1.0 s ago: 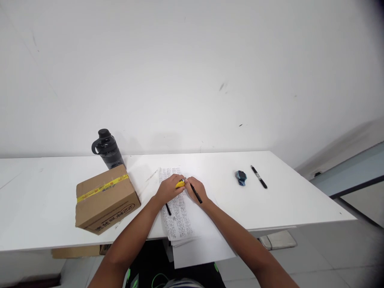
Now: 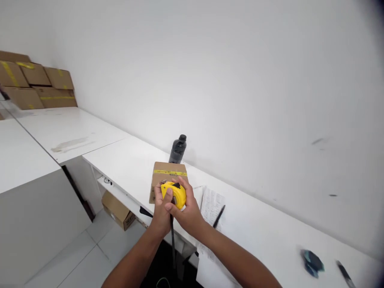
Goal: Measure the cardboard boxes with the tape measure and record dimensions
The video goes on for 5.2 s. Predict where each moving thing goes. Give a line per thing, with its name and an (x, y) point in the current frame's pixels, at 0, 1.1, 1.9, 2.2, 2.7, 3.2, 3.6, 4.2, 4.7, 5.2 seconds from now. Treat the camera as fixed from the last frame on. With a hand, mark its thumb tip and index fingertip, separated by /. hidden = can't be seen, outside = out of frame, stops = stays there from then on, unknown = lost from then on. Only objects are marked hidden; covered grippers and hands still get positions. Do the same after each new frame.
yellow tape measure: (174, 194) (186, 176) (169, 173) (178, 161) (175, 164) (209, 194) (189, 177) (177, 162) (148, 172) (158, 174)
printed cardboard box with yellow tape: (166, 176) (171, 191) (185, 193) (179, 192) (179, 192) (184, 189) (180, 191) (172, 194) (159, 203) (167, 205)
left hand: (166, 186)/(166, 178) (160, 177)/(161, 169) (169, 181)/(162, 172) (160, 169)/(146, 165) (174, 172)/(174, 166) (175, 171)/(175, 165) (175, 173)/(174, 165) (151, 187)/(151, 177) (141, 182)/(145, 178) (158, 184)/(158, 174)
right hand: (169, 205)/(180, 175) (186, 182)/(179, 170) (170, 178)/(167, 162) (175, 163)/(179, 146) (174, 168)/(174, 151) (208, 200)/(210, 178) (186, 183)/(189, 163) (177, 157)/(175, 152) (147, 173)/(150, 157) (156, 177)/(153, 168)

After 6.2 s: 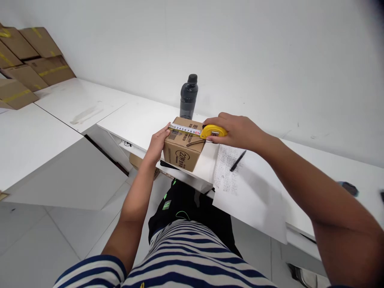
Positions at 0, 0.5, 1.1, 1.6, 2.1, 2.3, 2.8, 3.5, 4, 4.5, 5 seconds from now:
yellow tape measure: (214, 133) (229, 139) (223, 137) (225, 138) (249, 150) (252, 149) (242, 141) (231, 135) stops
printed cardboard box with yellow tape: (185, 145) (189, 143) (189, 144) (188, 144) (196, 132) (207, 125) stops
slim black pen: (238, 161) (238, 161) (238, 161) (238, 161) (238, 161) (238, 161) (238, 161) (263, 150) (271, 158) (276, 159) (276, 157)
left hand: (170, 130)/(170, 123) (175, 129)/(175, 121) (174, 129)/(175, 122) (174, 129)/(175, 122) (181, 120)/(178, 114) (227, 138)/(210, 118) (249, 148)/(237, 130) (235, 134)/(224, 127) (232, 133)/(223, 123) stops
right hand: (209, 138)/(204, 127) (225, 144)/(217, 129) (219, 144)/(216, 129) (221, 145)/(217, 130) (247, 150)/(264, 125) (253, 145)/(272, 126) (255, 142)/(256, 132) (260, 152)/(256, 147) (248, 148)/(247, 160) (251, 150)/(252, 161) (252, 150)/(254, 161)

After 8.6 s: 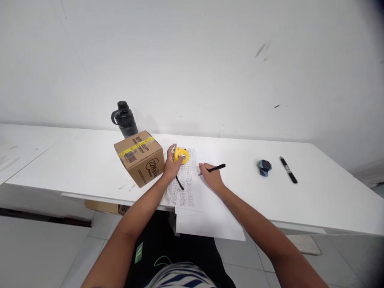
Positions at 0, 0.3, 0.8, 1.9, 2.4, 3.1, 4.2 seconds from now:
yellow tape measure: (181, 155) (181, 157) (181, 156) (144, 167) (122, 161) (148, 137) (158, 133)
printed cardboard box with yellow tape: (140, 158) (140, 158) (140, 158) (140, 158) (140, 158) (140, 158) (140, 166)
slim black pen: (213, 169) (213, 168) (215, 174) (186, 163) stops
left hand: (183, 156)/(174, 145) (182, 156)/(175, 146) (182, 157)/(175, 146) (147, 187)/(130, 163) (110, 169)/(109, 175) (142, 127)/(128, 131) (124, 153)/(114, 152)
right hand: (199, 164)/(204, 175) (199, 164)/(205, 175) (201, 164)/(201, 169) (153, 172)/(138, 158) (138, 160)/(125, 152) (144, 149)/(138, 125) (160, 136)/(158, 124)

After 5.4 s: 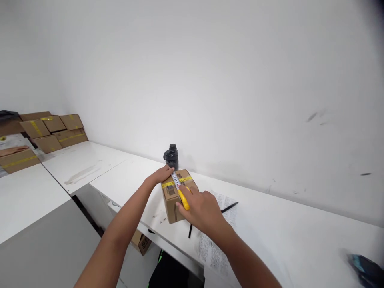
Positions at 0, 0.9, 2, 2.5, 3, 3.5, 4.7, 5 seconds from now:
yellow tape measure: (184, 199) (184, 181) (190, 180) (161, 190) (179, 196) (207, 203) (224, 198) (229, 211)
printed cardboard box with yellow tape: (176, 196) (176, 196) (172, 211) (172, 220) (173, 216) (177, 211) (181, 187) (181, 187)
slim black pen: (229, 207) (229, 207) (229, 207) (229, 207) (229, 207) (229, 207) (229, 207) (238, 206)
right hand: (180, 202)/(179, 188) (181, 184)/(183, 171) (187, 179)/(191, 166) (159, 195)/(160, 177) (177, 203)/(173, 188) (208, 211)/(201, 194) (222, 206)/(224, 182) (252, 222)/(241, 206)

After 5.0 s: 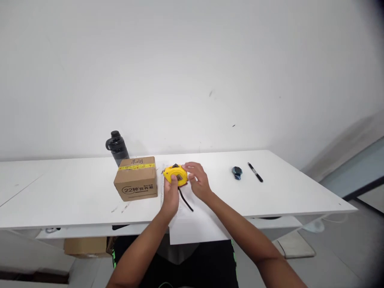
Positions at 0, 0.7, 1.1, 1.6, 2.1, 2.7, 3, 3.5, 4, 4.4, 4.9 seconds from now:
yellow tape measure: (175, 176) (169, 167) (172, 170) stops
slim black pen: (181, 175) (196, 163) (199, 184) (198, 184) (197, 184) (197, 184) (196, 185) (196, 183) (196, 183) (196, 182) (186, 180)
left hand: (174, 177)/(176, 170) (169, 164)/(165, 164) (171, 167)/(166, 165) (171, 167)/(167, 161) (169, 166)/(166, 161) (169, 165)/(165, 163) (169, 166)/(162, 161) (169, 166)/(165, 162) (170, 166)/(165, 162) (171, 167)/(166, 162) (174, 173)/(170, 164)
right hand: (189, 176)/(182, 169) (196, 165)/(196, 167) (185, 178)/(184, 187) (183, 182)/(186, 190) (183, 182)/(186, 191) (184, 182)/(189, 190) (184, 182)/(190, 190) (185, 181)/(187, 190) (186, 181)/(191, 189) (186, 181)/(188, 190) (191, 179)/(195, 168)

